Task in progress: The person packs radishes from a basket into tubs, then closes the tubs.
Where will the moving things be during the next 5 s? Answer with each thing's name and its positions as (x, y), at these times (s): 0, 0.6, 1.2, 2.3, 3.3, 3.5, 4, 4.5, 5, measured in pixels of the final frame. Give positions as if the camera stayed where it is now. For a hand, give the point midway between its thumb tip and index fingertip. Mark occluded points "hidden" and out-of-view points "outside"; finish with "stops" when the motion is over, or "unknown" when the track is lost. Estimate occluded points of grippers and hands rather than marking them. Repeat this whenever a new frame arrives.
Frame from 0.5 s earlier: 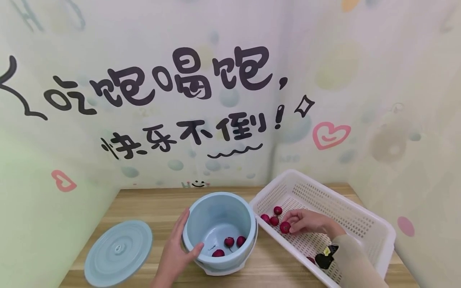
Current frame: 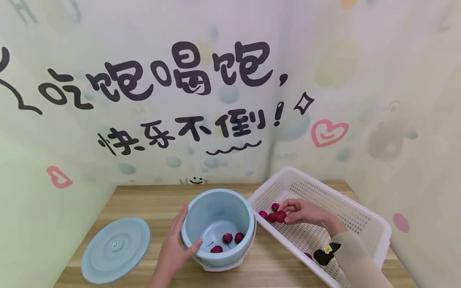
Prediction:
red radish: (281, 216) (272, 210) (262, 197) (229, 203) (215, 209) (196, 231) stops
right hand: (281, 217) (276, 211) (270, 200) (248, 204) (244, 201) (249, 199) (260, 198) (269, 195) (272, 193)

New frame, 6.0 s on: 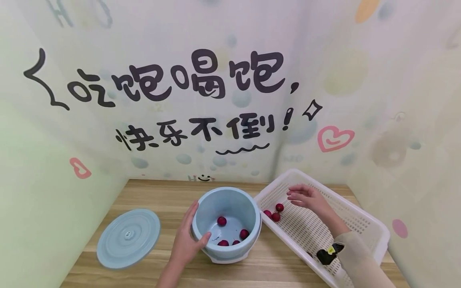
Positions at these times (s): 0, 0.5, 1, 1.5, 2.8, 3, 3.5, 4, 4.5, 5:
red radish: (309, 254) (309, 254) (309, 254) (309, 252) (303, 242) (302, 238) (301, 230) (294, 224) (282, 217) (274, 213)
right hand: (289, 193) (296, 204) (302, 237) (305, 250) (304, 241) (302, 237) (300, 230) (295, 224) (283, 217) (274, 213)

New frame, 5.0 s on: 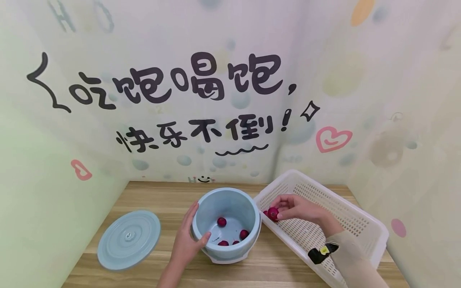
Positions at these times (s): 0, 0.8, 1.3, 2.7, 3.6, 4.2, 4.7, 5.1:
red radish: (273, 213) (262, 207) (256, 206) (224, 238) stops
right hand: (273, 213) (262, 207) (256, 205) (259, 201) (274, 199) (277, 201) (281, 207) (280, 213)

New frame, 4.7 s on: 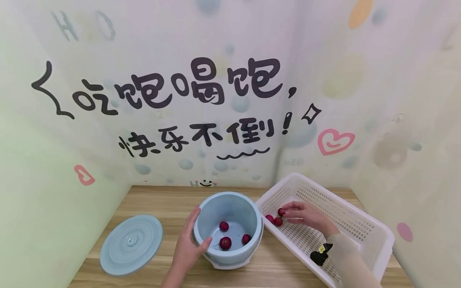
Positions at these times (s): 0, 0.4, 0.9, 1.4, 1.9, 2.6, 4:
red radish: (278, 222) (278, 222) (282, 223) (283, 221) (286, 211) (271, 203) (237, 231)
right hand: (284, 211) (283, 216) (281, 222) (282, 221) (286, 211) (270, 202) (265, 195)

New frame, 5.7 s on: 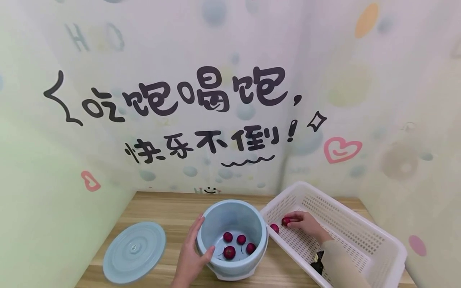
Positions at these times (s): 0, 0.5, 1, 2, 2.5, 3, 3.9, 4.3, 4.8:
red radish: (286, 221) (288, 217) (289, 212) (268, 215) (260, 220) (216, 259) stops
right hand: (284, 220) (287, 217) (288, 212) (267, 214) (260, 218) (266, 211) (276, 229) stops

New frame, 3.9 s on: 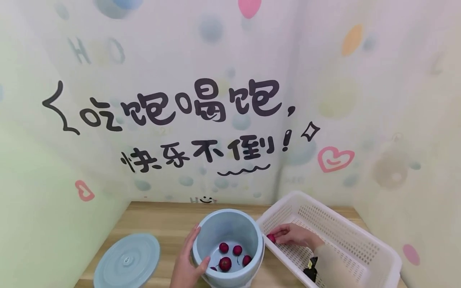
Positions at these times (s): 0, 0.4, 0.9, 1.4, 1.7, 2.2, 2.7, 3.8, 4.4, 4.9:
red radish: (271, 238) (271, 238) (272, 239) (275, 233) (276, 227) (273, 223) (265, 224) (232, 258) stops
left hand: (206, 240) (207, 240) (207, 239) (206, 240) (206, 239) (207, 239) (206, 240) (206, 239) (193, 231) (147, 233)
right hand: (272, 238) (272, 240) (271, 239) (277, 232) (279, 227) (276, 222) (269, 222) (232, 220) (215, 221) (172, 233)

